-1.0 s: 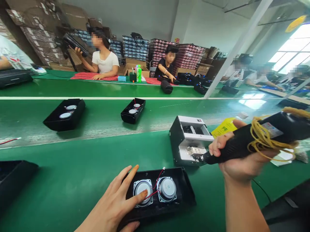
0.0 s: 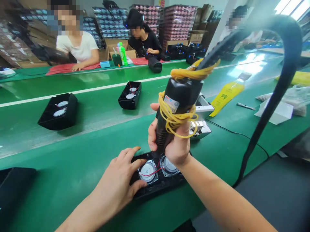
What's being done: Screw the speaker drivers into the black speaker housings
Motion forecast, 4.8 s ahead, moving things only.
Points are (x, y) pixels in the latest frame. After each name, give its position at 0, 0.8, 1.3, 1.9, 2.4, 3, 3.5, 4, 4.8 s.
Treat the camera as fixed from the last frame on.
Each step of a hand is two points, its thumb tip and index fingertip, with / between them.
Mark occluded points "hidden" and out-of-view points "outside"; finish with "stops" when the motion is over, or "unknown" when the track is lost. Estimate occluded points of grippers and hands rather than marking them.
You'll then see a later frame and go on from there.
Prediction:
left hand: (140, 178)/(146, 163) (142, 177)/(146, 163) (140, 175)/(145, 162) (139, 176)/(146, 161) (143, 201)/(146, 172) (134, 185)/(147, 176) (135, 185)/(145, 174) (134, 186)/(145, 175) (132, 189)/(143, 174)
right hand: (188, 119)/(155, 142) (177, 119)/(154, 127) (165, 128)/(149, 134) (158, 137)/(144, 140) unknown

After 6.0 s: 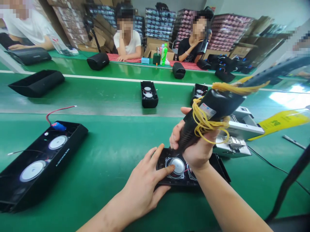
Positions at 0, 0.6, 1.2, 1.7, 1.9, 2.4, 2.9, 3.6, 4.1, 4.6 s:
left hand: (165, 183)/(175, 167) (165, 182)/(175, 167) (163, 181)/(175, 168) (168, 183)/(185, 165) (181, 187)/(193, 169) (174, 178)/(194, 167) (176, 178)/(195, 167) (186, 190)/(197, 171) (188, 190)/(199, 171) (188, 189)/(200, 171)
right hand: (220, 126)/(182, 111) (209, 131)/(175, 120) (201, 135)/(171, 123) unknown

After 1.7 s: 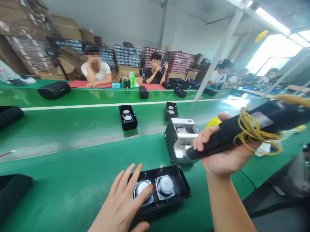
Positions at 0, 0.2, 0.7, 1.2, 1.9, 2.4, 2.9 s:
left hand: (140, 214)/(151, 187) (156, 213)/(162, 187) (148, 204)/(163, 185) (150, 203)/(163, 185) (158, 214)/(165, 188) stops
right hand: (264, 136)/(217, 117) (254, 134)/(221, 121) (243, 134)/(213, 122) (246, 131)/(215, 120) (271, 148)/(224, 126) (270, 188)/(223, 150) (244, 183)/(208, 153)

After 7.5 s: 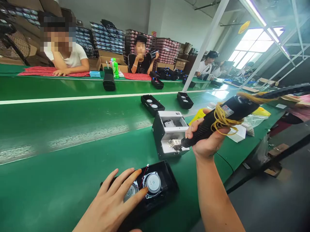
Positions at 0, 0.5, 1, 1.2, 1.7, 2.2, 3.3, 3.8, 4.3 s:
left hand: (136, 224)/(147, 189) (139, 213)/(150, 185) (142, 215)/(151, 185) (143, 215)/(150, 186) (143, 215)/(151, 186) (143, 214)/(151, 185) (144, 203)/(150, 200) (146, 205)/(142, 208) (151, 231)/(148, 189)
right hand: (232, 124)/(201, 116) (242, 133)/(202, 117) unknown

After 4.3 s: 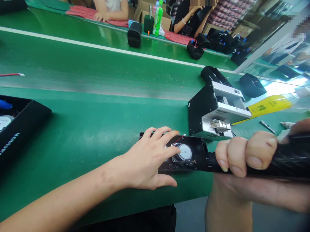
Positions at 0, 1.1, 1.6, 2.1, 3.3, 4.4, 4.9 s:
left hand: (176, 184)/(178, 154) (168, 171)/(178, 153) (168, 170)/(177, 153) (169, 171)/(177, 155) (169, 177)/(180, 148) (171, 160)/(173, 163) (174, 162)/(176, 164)
right hand: outside/(309, 124) (306, 164)/(257, 124) (295, 163)/(247, 124) (235, 163)/(215, 175) (300, 208)/(239, 138) unknown

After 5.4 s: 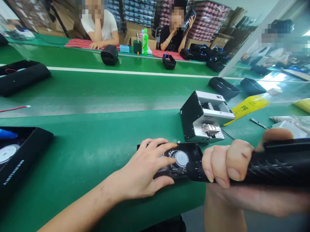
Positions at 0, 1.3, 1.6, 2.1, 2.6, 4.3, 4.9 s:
left hand: (172, 181)/(178, 164) (161, 179)/(168, 156) (161, 179)/(168, 157) (159, 177)/(167, 157) (141, 175)/(152, 158) (151, 186)/(155, 159) (153, 185)/(156, 160)

